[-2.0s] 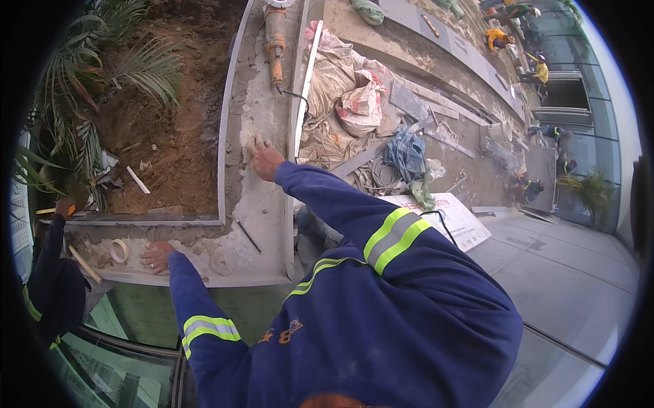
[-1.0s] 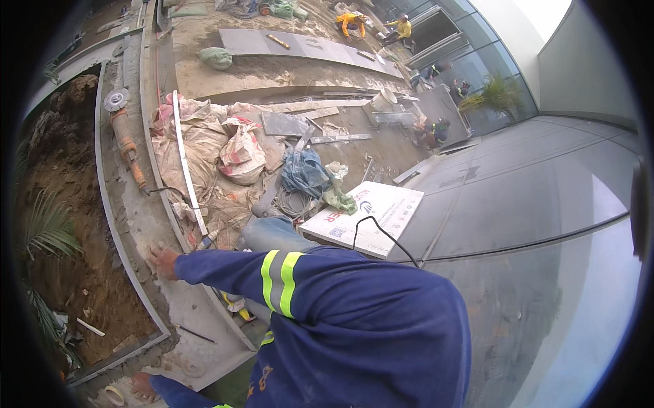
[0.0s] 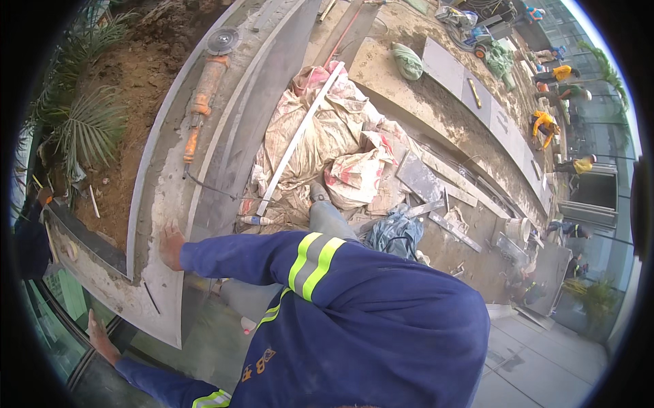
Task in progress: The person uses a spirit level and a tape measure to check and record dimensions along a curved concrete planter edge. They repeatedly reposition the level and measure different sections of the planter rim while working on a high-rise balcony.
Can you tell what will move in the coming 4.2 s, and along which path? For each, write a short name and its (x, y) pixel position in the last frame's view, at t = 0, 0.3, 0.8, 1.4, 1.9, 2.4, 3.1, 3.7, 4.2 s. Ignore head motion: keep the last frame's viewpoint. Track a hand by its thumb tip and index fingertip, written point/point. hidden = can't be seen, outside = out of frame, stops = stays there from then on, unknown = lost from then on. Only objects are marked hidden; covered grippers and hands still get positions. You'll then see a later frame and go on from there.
left hand: (91, 320)/(89, 310) (97, 354)/(89, 326) (281, 138)/(280, 134) (260, 68)/(257, 77) (224, 78)/(232, 89) (221, 78)/(230, 89) (222, 94)/(224, 96) (320, 10)/(321, 20) outside
right hand: (164, 249)/(162, 230) (337, 158)/(334, 157) (411, 221)/(411, 222) (394, 174)/(393, 176) (419, 112)/(420, 116) (411, 117)/(414, 117) (389, 78)/(390, 79) (375, 28)/(375, 29) outside

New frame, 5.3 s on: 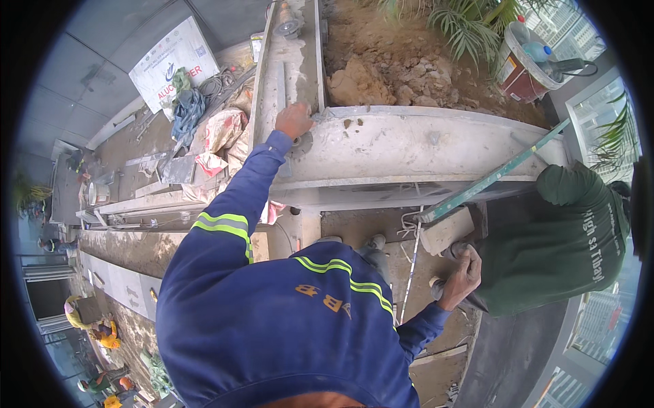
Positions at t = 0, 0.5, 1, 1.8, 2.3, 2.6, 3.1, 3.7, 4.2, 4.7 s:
small thin tile shard: (310, 115) (316, 125) (473, 180) (565, 138) (561, 145) (557, 138) (555, 136) stops
left hand: (311, 123)/(305, 114) (325, 130)/(317, 125) (467, 176)/(472, 169) (477, 150)/(478, 144) (473, 159)/(477, 146) stops
right hand: (468, 251)/(467, 247) (483, 233)/(484, 228) (472, 185)/(479, 177) (568, 136)/(569, 138) (561, 144)/(563, 143) (558, 137)/(558, 136) (556, 138)/(555, 133) (557, 140)/(558, 135) (554, 139)/(554, 131) (553, 138)/(553, 132)

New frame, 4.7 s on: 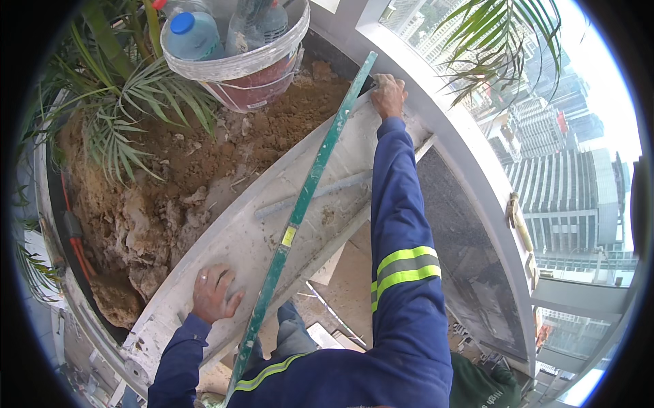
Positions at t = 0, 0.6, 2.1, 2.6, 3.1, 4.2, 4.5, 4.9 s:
small thin tile shard: (375, 79) (383, 143) hidden hidden hidden hidden hidden hidden
short grey tile strip: hidden hidden (392, 101) (387, 97) (394, 99) (388, 122) (387, 129) (387, 129)
left hand: (241, 293)/(233, 274) (239, 286)/(233, 270) (231, 290)/(231, 277) (232, 291)/(231, 276) (233, 290)/(230, 275) (235, 288)/(233, 274) (231, 282)/(234, 270) (269, 302)/(252, 276)
right hand: (376, 90)/(373, 78) (379, 152)/(383, 134) (409, 119)/(409, 114) (408, 113)/(406, 112) (415, 116)/(415, 117) (393, 154)/(396, 153) (368, 183)/(374, 183) (288, 187)/(308, 184)

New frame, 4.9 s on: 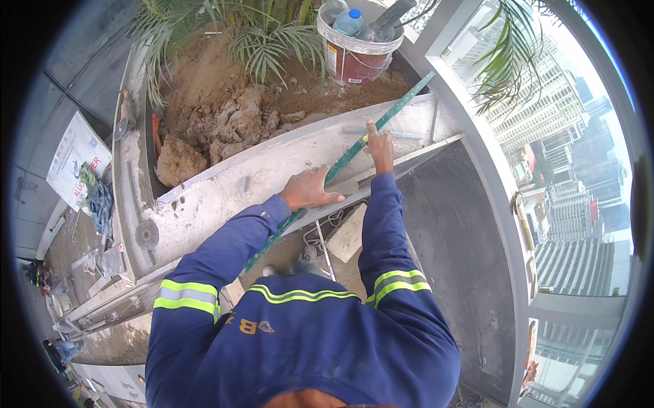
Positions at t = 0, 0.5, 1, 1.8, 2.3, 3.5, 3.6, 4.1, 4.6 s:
green spirit level: (363, 141) (336, 143) (308, 141) (320, 144) stops
left hand: (328, 188)/(321, 170) (272, 189)/(279, 166) (251, 177)/(252, 157) (254, 257)/(252, 238) (242, 292)/(245, 282) (376, 206)/(373, 207) (390, 183)/(386, 184) (426, 90)/(422, 88) (363, 104)/(359, 103)
right hand: (364, 126)/(373, 137) (340, 132)/(347, 141) (322, 137)/(332, 144) (386, 217)/(385, 218) (332, 319)/(331, 323) (448, 158)/(448, 155) (451, 145)/(450, 142) (441, 119)/(440, 117) (436, 114)/(435, 111)

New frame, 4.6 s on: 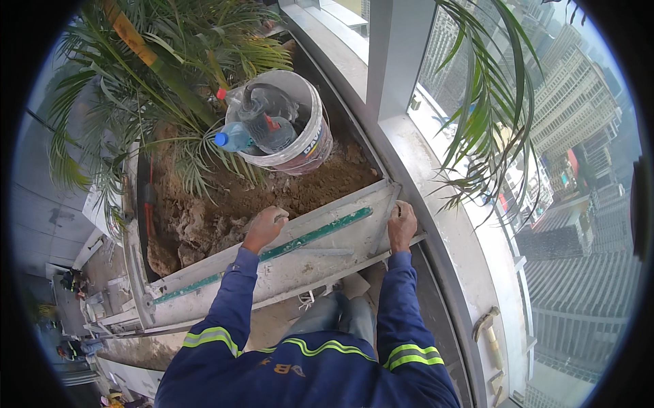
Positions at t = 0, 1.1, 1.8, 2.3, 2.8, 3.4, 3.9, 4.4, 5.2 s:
orange tape measure: hidden hidden (253, 26) (253, 26) (253, 26) (320, 39) (344, 112) (324, 213) (315, 195)
left hand: (286, 219)/(286, 216) (274, 226)/(276, 224) (245, 230)/(248, 228) (244, 234)/(244, 231) (242, 230)/(242, 227) (242, 230)/(241, 224) (282, 204)/(297, 202) (324, 200)/(328, 199) (321, 194)/(318, 198)
right hand: (395, 206)/(396, 201) (326, 68)/(321, 56) (301, 55)/(292, 44) (301, 54)/(297, 44) (291, 37)/(310, 37) (312, 32)/(322, 33) (352, 124)/(359, 116) (331, 216)/(336, 211) (386, 175)/(382, 182)

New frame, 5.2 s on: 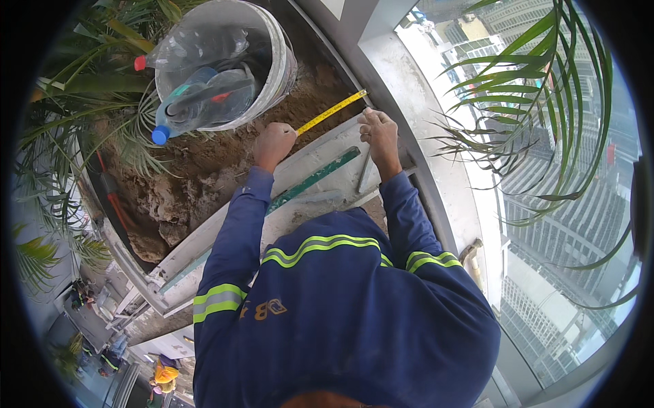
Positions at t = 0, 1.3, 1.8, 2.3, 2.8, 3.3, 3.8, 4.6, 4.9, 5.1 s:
orange tape measure: (287, 137) (303, 128) stops
small thin tile shard: (368, 104) (379, 125) (373, 112) (368, 103) (368, 104) (368, 105) (369, 103) (367, 104) (368, 104) (373, 106)
left hand: (293, 134)/(290, 136) (306, 122)/(301, 124) stops
right hand: (369, 108)/(364, 112) (383, 121)/(379, 123) (376, 116)/(379, 110) (366, 106)/(376, 107) (369, 108)/(374, 109) (370, 109)/(372, 110) (370, 106)/(373, 107) (371, 107)/(374, 109) (372, 108)/(375, 109) (376, 112)/(378, 108)

